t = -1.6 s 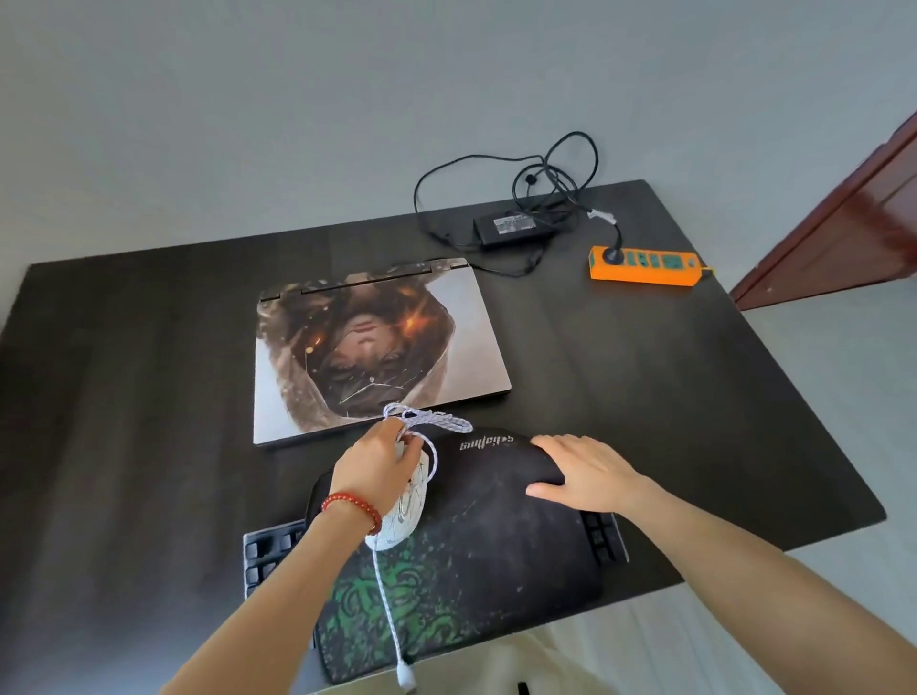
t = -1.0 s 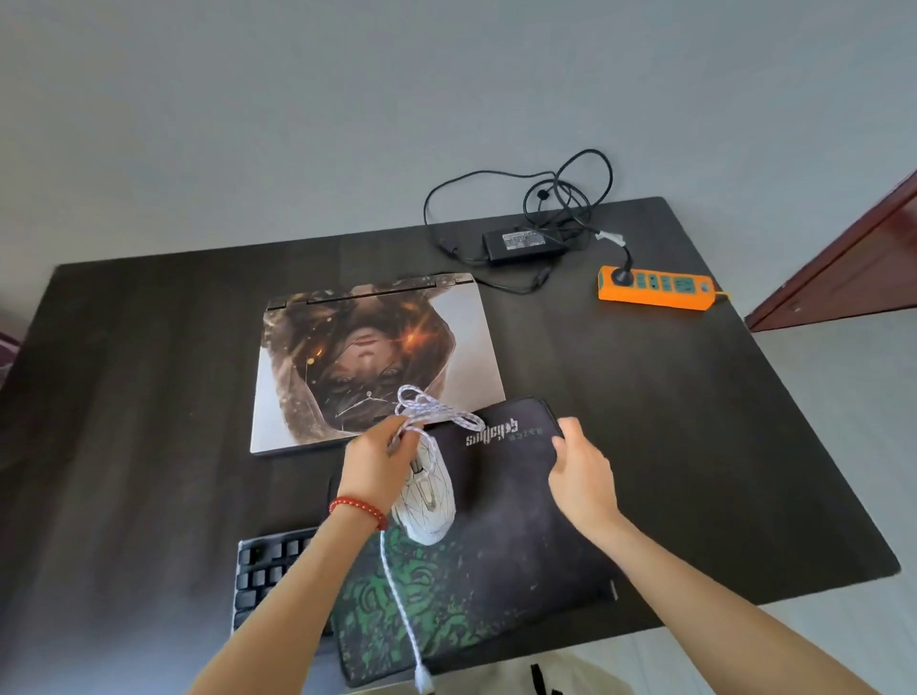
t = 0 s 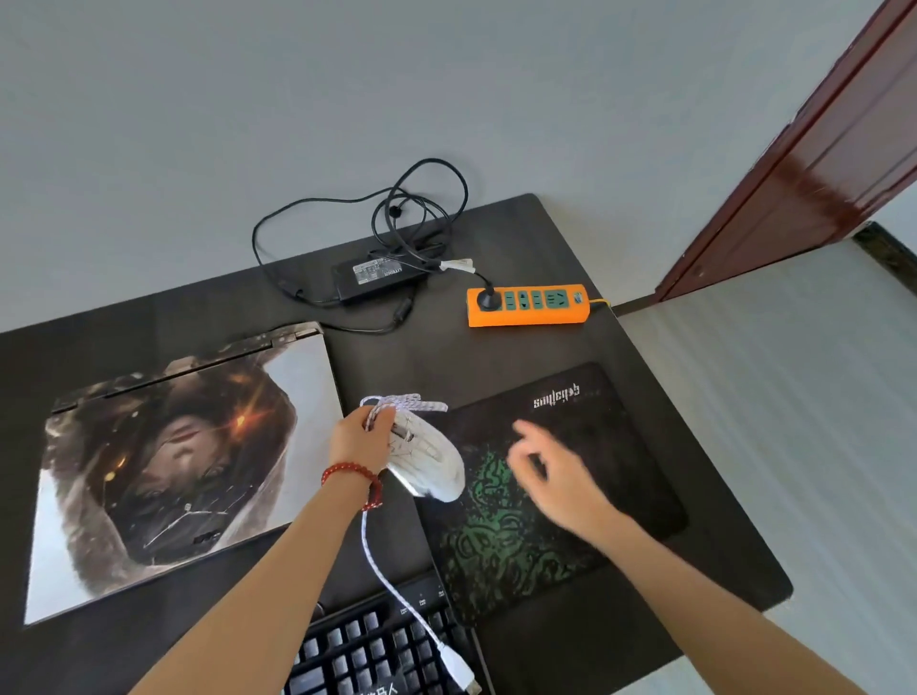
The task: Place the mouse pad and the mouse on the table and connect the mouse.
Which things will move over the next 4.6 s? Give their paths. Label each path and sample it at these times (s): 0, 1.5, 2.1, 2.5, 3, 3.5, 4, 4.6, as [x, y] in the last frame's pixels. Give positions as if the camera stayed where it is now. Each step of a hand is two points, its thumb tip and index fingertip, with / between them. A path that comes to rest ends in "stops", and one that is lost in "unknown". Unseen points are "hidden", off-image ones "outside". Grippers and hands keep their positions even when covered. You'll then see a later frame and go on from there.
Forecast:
black mouse pad with green pattern: [545, 487] [569, 477] [569, 470] stops
white wired mouse: [424, 457] [456, 430] [456, 430] [456, 430] [461, 423] [583, 468] stops
white braided mouse cable with USB plug: [458, 668] outside outside [499, 571] [543, 452] [618, 411] [416, 325] [355, 380]
left hand: [389, 405]/[393, 426] [485, 489]/[476, 433] [402, 530]/[427, 506] [412, 464]/[410, 456] [397, 407]/[400, 380] [469, 431]/[492, 382] [316, 376]/[323, 369] [307, 401]/[291, 370]
right hand: [508, 460]/[509, 438] [607, 440]/[622, 409] [437, 635]/[449, 585] [505, 510]/[501, 511] [459, 442]/[485, 407] [619, 408]/[620, 392] [426, 329]/[418, 321] [370, 379]/[366, 383]

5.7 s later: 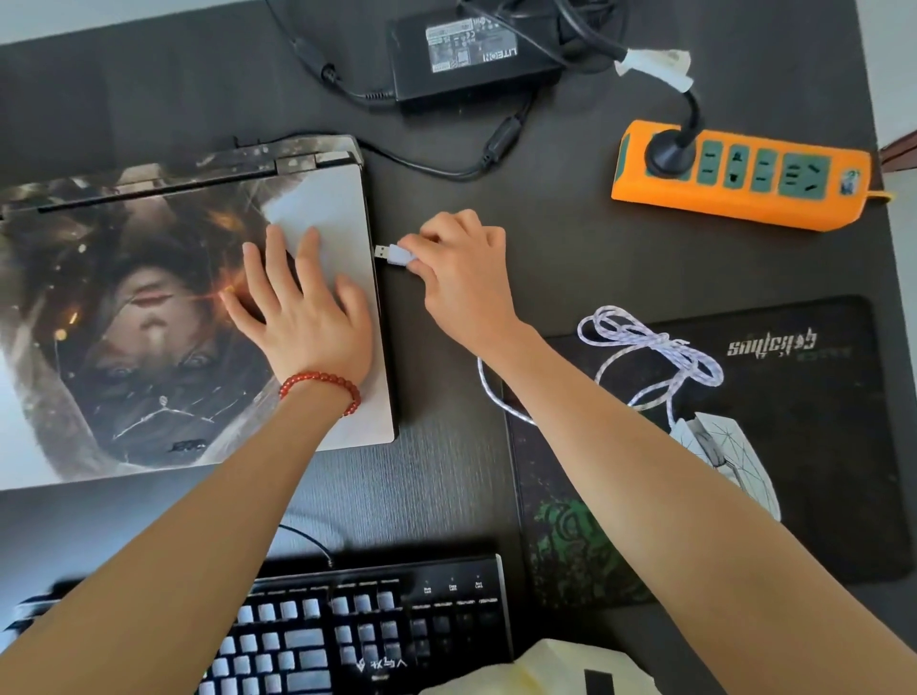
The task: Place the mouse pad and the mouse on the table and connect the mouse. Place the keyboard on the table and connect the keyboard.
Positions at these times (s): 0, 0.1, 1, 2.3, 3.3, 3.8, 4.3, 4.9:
black keyboard: [301, 633] [301, 633] [301, 633] [301, 633] outside [135, 688] outside outside
white braided mouse cable with USB plug: [397, 255] [397, 249] [397, 285] [394, 286] [412, 284] stops
black keyboard USB cable: [308, 537] [308, 537] [308, 537] [308, 537] [308, 537] [87, 594] outside outside
left hand: [332, 284]/[306, 237] [333, 285]/[307, 238] [331, 284]/[305, 238] [339, 289]/[318, 242] outside/[97, 623] [87, 661]/[25, 614] outside outside
right hand: [427, 258]/[407, 250] [431, 251]/[403, 243] [426, 286]/[409, 281] [424, 287]/[403, 279] outside/[204, 645] [254, 658]/[186, 579] outside outside

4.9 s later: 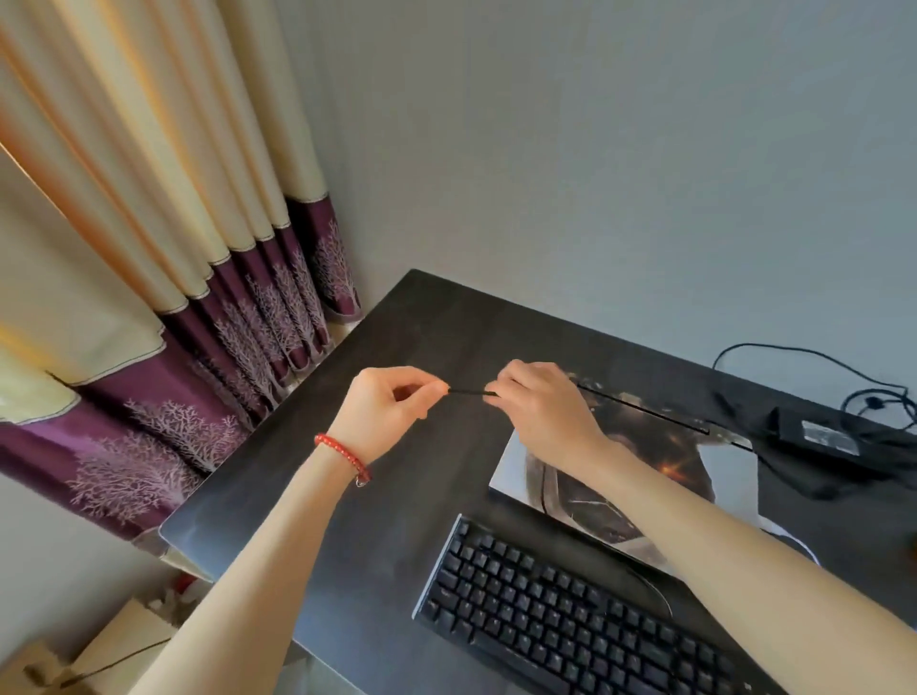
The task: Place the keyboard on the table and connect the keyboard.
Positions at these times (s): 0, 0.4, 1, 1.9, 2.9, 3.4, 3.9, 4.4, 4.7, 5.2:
black keyboard USB cable: [467, 391] [543, 239] [677, 130] [504, 281] [448, 371] [484, 396] [567, 454] [553, 502] [513, 485] [456, 445]
left hand: [439, 382]/[447, 390] [455, 234]/[462, 248] [531, 150]/[531, 165] [435, 198]/[441, 221] [423, 306]/[436, 305] [440, 365]/[452, 369] [474, 427]/[504, 400] [459, 494]/[487, 485] [492, 391]/[502, 400] [489, 364]/[496, 366]
right hand: [495, 398]/[489, 391] [615, 259]/[623, 205] [844, 186]/[827, 170] [592, 341]/[573, 341] [490, 424]/[483, 412] [555, 348]/[546, 339] [596, 408]/[588, 398] [587, 452]/[584, 440] [533, 439]/[526, 431] [536, 420]/[539, 407]

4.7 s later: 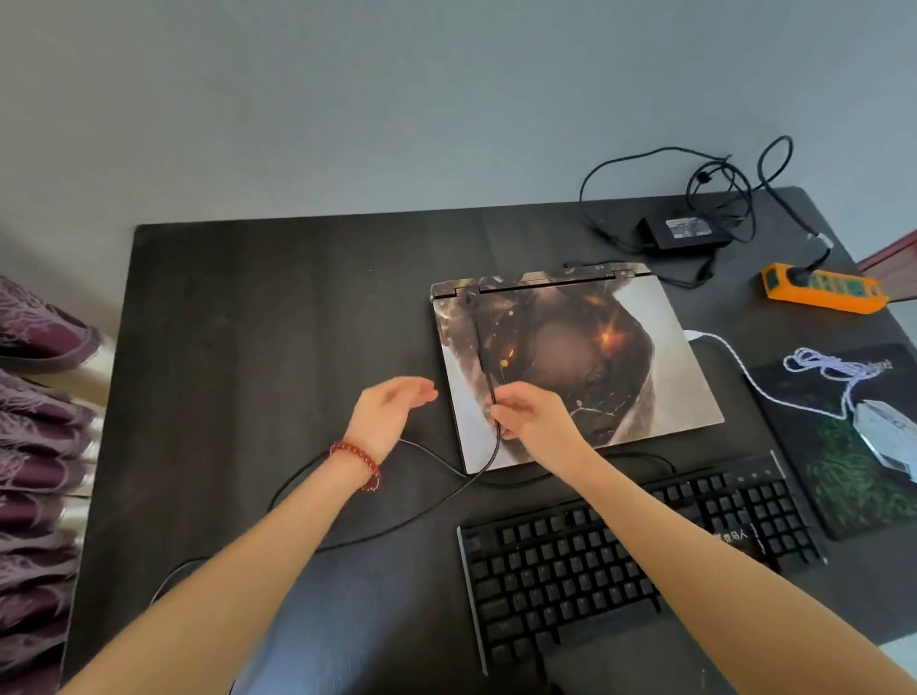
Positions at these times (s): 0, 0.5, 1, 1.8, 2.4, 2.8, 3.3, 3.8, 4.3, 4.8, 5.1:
black keyboard USB cable: [487, 459] [390, 453] [406, 493] [405, 498] [410, 508] [407, 504] [414, 506] [415, 504] [415, 503] [416, 502] [442, 483]
left hand: [418, 383]/[435, 387] [382, 346]/[388, 340] [421, 388]/[423, 373] [425, 393]/[427, 377] [428, 409]/[429, 393] [424, 402]/[425, 385] [428, 393]/[430, 378] [426, 393]/[429, 378] [434, 395]/[434, 379] [436, 395]/[436, 372] [433, 385]/[420, 338]
right hand: [496, 410]/[484, 405] [477, 380]/[468, 360] [473, 375]/[473, 347] [474, 376]/[475, 348] [474, 377]/[475, 348] [470, 375]/[472, 344] [474, 377]/[477, 346] [472, 376]/[476, 345] [471, 379]/[475, 347] [471, 386]/[473, 352] [486, 373]/[481, 357]

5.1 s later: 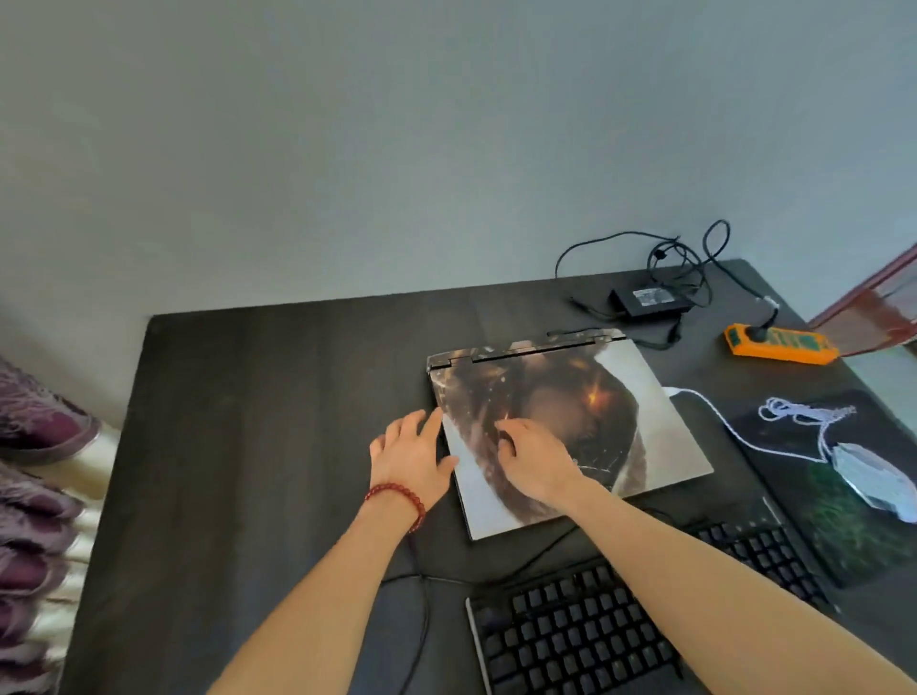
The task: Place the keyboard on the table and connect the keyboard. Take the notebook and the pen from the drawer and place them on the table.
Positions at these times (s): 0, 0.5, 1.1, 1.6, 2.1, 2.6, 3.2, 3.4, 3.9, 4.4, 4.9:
left hand: [451, 451]/[436, 405] outside unknown
right hand: [504, 438]/[496, 422] outside unknown

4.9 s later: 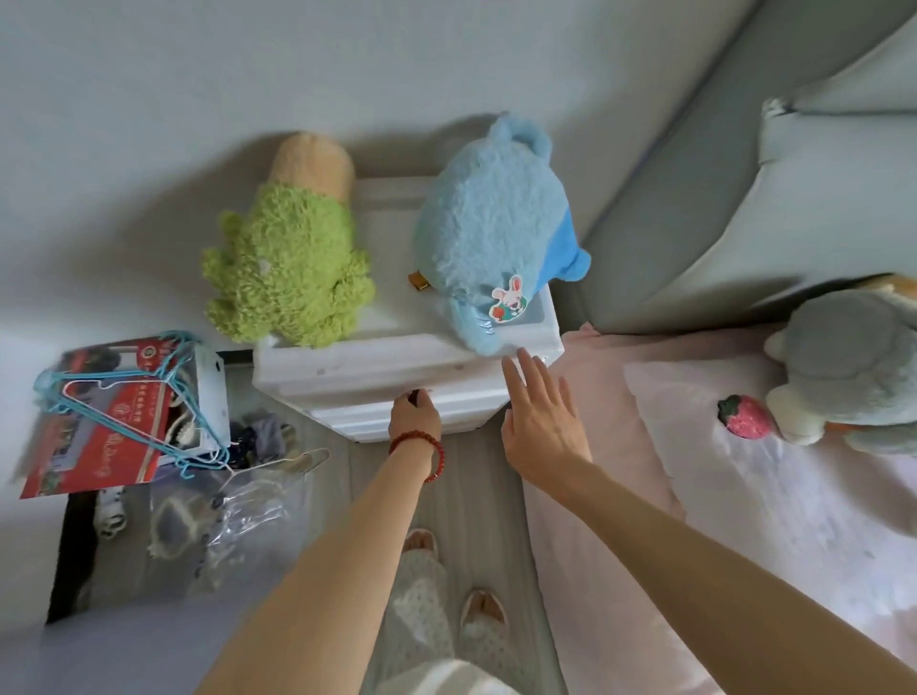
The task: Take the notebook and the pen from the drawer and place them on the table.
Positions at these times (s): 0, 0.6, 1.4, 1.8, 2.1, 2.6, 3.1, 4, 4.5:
white drawer with black knob: [414, 390] [421, 438] [424, 458] [424, 458] [424, 458] [424, 458] [424, 458] [423, 468] [413, 435]
purple patterned notebook: hidden [364, 428] [364, 428] [366, 421] [365, 422] [379, 421] [425, 500] [165, 486] [119, 420]
black pen: hidden [463, 399] [463, 399] [445, 390] [430, 404] [434, 400] [422, 477] [203, 488] [174, 467]
left hand: [417, 395]/[422, 405] [420, 510]/[426, 513] [401, 461]/[336, 427] [417, 458]/[354, 412] [396, 449]/[363, 413] [368, 422]/[336, 404] [390, 473]/[389, 465] [245, 438]/[213, 437] [233, 429]/[194, 420]
right hand: [513, 409]/[510, 355] [511, 509]/[488, 477] [476, 472]/[467, 449] [478, 433]/[475, 409] [455, 444]/[454, 438] [459, 433]/[457, 429] [452, 473]/[436, 463] [513, 581]/[466, 538] [437, 473]/[388, 454]

